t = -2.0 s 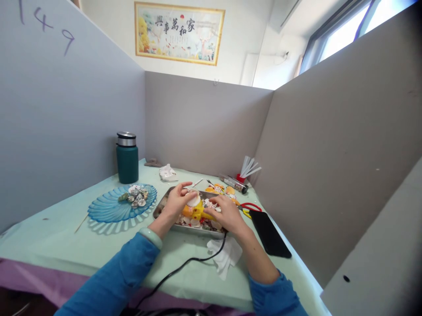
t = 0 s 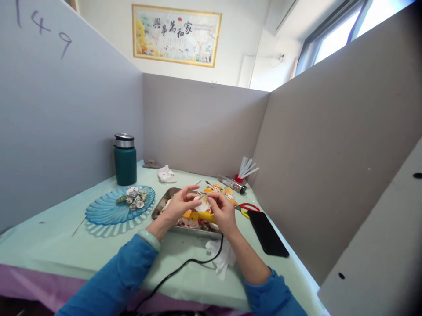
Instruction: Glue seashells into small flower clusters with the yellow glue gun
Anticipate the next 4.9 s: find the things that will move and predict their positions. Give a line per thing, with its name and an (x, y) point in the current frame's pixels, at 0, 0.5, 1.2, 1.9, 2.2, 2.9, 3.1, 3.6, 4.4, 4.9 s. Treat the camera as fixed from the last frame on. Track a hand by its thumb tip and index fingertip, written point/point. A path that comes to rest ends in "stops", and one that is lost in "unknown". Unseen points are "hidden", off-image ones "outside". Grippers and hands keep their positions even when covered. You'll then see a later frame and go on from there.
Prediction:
white and pink seashell cluster: (201, 205) (196, 205) (192, 210) (203, 205) (200, 206) (195, 203) (195, 203) (194, 201) (191, 195) (190, 200)
left hand: (201, 201)/(199, 188) (199, 200)/(198, 187) (199, 201)/(203, 192) (201, 202)/(201, 189) (200, 199)/(198, 187) (197, 195)/(194, 186) (197, 195)/(194, 186) (195, 194)/(193, 186) (191, 190)/(186, 181) (192, 193)/(188, 183)
right hand: (209, 198)/(207, 198) (207, 203)/(202, 197) (199, 212)/(192, 212) (205, 204)/(208, 195) (211, 198)/(213, 195) (250, 220)/(264, 214) (247, 218)/(259, 210) (247, 218)/(259, 209) (195, 192)/(195, 198) (194, 198)/(193, 201)

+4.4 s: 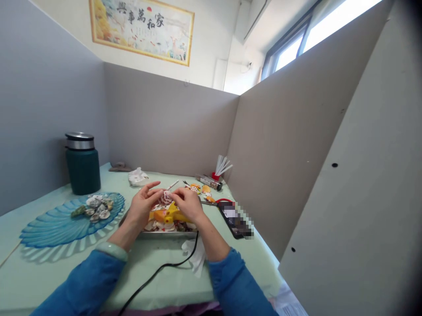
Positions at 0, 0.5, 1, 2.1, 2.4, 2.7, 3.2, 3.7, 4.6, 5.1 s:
white and pink seashell cluster: (166, 197) (165, 203) (174, 192) (169, 198) (169, 201) (168, 200) (165, 203) (168, 202) (168, 203) (167, 205)
left hand: (165, 192)/(161, 183) (166, 196)/(162, 185) (174, 199)/(165, 182) (167, 194)/(165, 182) (169, 196)/(166, 182) (167, 193)/(165, 182) (166, 194)/(165, 186) (168, 195)/(165, 184) (166, 194)/(164, 186) (164, 195)/(161, 189)
right hand: (169, 194)/(171, 200) (169, 200)/(168, 204) (178, 192)/(176, 196) (180, 194)/(176, 194) (179, 195)/(176, 196) (178, 196)/(175, 197) (175, 197)/(170, 197) (178, 196)/(174, 196) (176, 197)/(174, 197) (174, 198)/(173, 198)

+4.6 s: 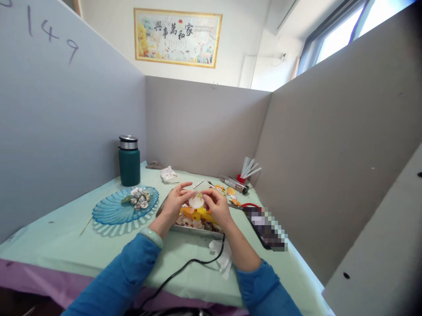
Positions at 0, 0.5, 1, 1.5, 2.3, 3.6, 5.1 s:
yellow hot glue gun: (204, 214) (204, 214) (204, 214) (204, 214) (204, 214) (204, 214) (206, 203)
white and pink seashell cluster: (196, 201) (195, 202) (198, 200) (196, 202) (193, 198) (193, 199) (185, 191)
left hand: (195, 192)/(192, 184) (194, 193)/(190, 187) (198, 194)/(194, 184) (198, 195)/(195, 185) (194, 191)/(190, 181) (197, 193)/(194, 181) (183, 187)/(177, 182)
right hand: (204, 196)/(202, 195) (202, 197)/(200, 197) (205, 194)/(204, 194) (202, 197)/(200, 195) (203, 196)/(203, 194) (201, 198)/(202, 205) (208, 208)/(210, 207)

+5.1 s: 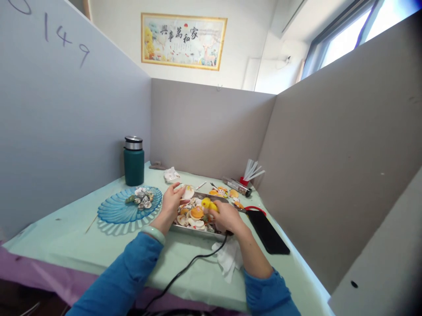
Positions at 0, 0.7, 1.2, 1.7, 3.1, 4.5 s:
yellow hot glue gun: (210, 205) (209, 192) (208, 194) (209, 193) (208, 195) (206, 195)
right hand: (211, 210)/(213, 209) (203, 200)/(206, 207) (201, 202)/(201, 204) (202, 200)/(202, 202) (202, 202)/(202, 202) (200, 203)/(200, 199)

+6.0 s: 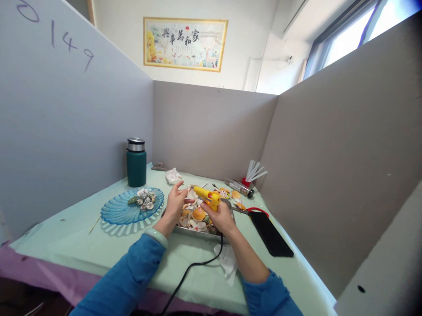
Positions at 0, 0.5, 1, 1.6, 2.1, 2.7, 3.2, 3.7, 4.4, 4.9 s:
yellow hot glue gun: (208, 196) (209, 195) (210, 195) (209, 195) (212, 194) (212, 195) (211, 195) (209, 195) (209, 195) (224, 189)
white and pink seashell cluster: (191, 195) (192, 195) (192, 193) (193, 195) (191, 192) (190, 191) (192, 192) (193, 196) (193, 196) (201, 200)
left hand: (188, 190)/(184, 182) (190, 189)/(184, 182) (189, 189)/(183, 182) (191, 189)/(185, 182) (190, 189)/(183, 182) (187, 188)/(180, 181) (190, 189)/(183, 183) (192, 189)/(185, 183) (192, 189)/(184, 182) (200, 194)/(195, 185)
right hand: (202, 204)/(202, 203) (203, 203)/(203, 201) (204, 203)/(204, 201) (204, 203)/(204, 202) (205, 201)/(205, 202) (205, 202)/(205, 202) (205, 201)/(205, 201) (204, 202)/(204, 200) (204, 202)/(204, 201) (214, 195)/(215, 193)

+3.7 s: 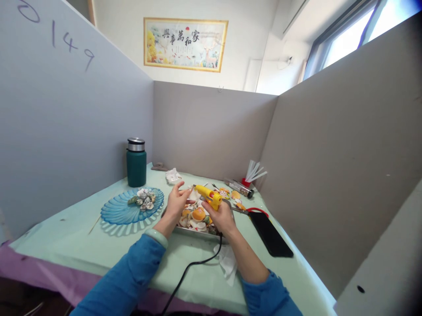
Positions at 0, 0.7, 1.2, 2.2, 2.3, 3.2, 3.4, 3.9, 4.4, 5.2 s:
yellow hot glue gun: (209, 195) (209, 195) (224, 189) (221, 191) (221, 191) (221, 192) (221, 192) (221, 191) stops
white and pink seashell cluster: (193, 196) (193, 196) (200, 200) (202, 204) stops
left hand: (192, 189)/(185, 183) (192, 189)/(184, 182) (199, 194)/(195, 185) (201, 196)/(199, 188) (200, 195)/(199, 187) (200, 195)/(198, 188) (200, 195)/(198, 188) (200, 196)/(198, 189) (200, 196)/(198, 190) (203, 198)/(200, 188)
right hand: (204, 202)/(204, 201) (204, 202)/(204, 201) (214, 195)/(215, 193) stops

